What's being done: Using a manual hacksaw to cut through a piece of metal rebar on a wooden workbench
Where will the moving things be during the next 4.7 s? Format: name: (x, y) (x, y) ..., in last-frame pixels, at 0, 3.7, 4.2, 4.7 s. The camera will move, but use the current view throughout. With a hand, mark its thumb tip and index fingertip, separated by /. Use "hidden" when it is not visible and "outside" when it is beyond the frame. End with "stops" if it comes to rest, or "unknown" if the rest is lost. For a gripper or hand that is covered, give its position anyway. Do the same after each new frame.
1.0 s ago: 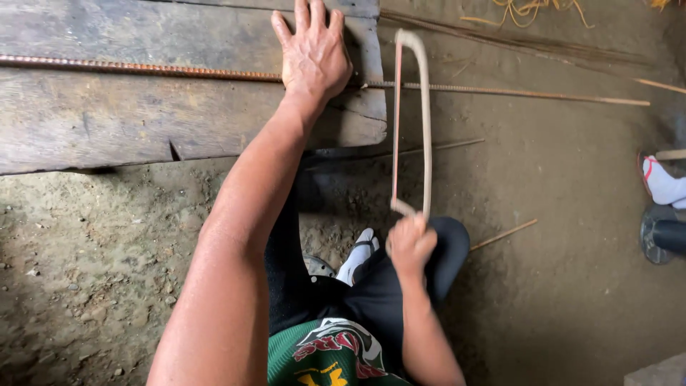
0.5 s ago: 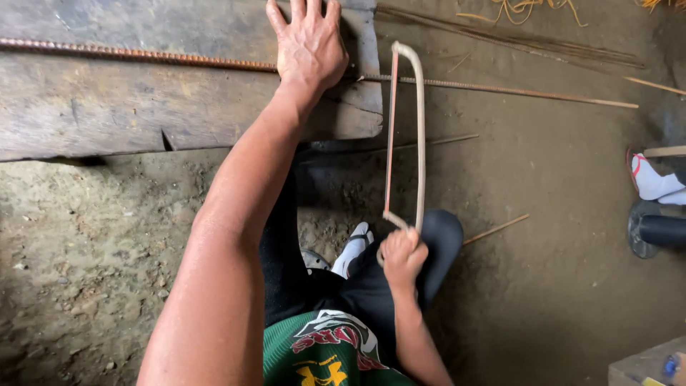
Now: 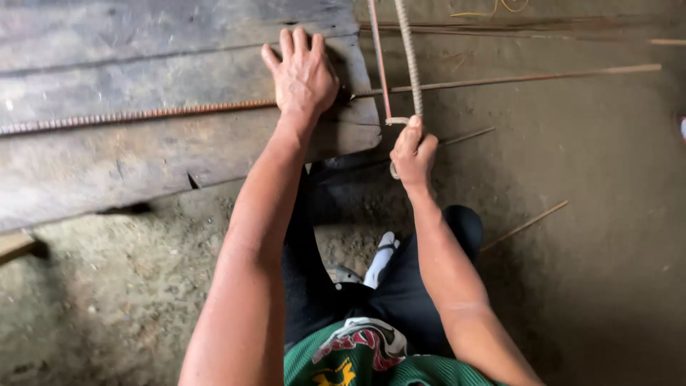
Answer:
metal-framed hacksaw: (399, 51) (411, 126) (414, 155) (401, 82)
right hand: (415, 123)/(410, 150) (441, 215)/(430, 225) (445, 240)/(430, 257) (439, 177)/(416, 185)

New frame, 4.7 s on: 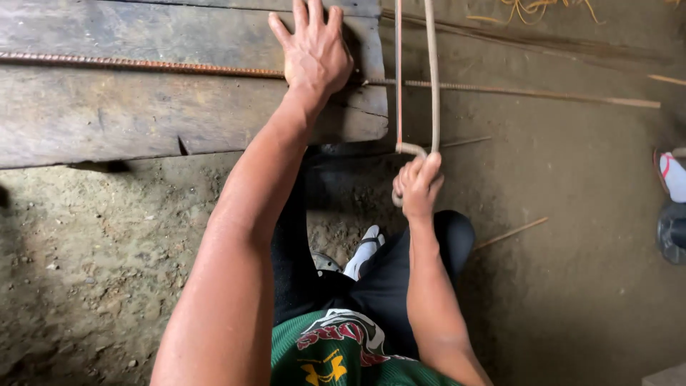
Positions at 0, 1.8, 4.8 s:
metal-framed hacksaw: (417, 71) (412, 103) (414, 71)
right hand: (440, 174)/(415, 180) (430, 211)/(427, 192) (419, 162)/(401, 163)

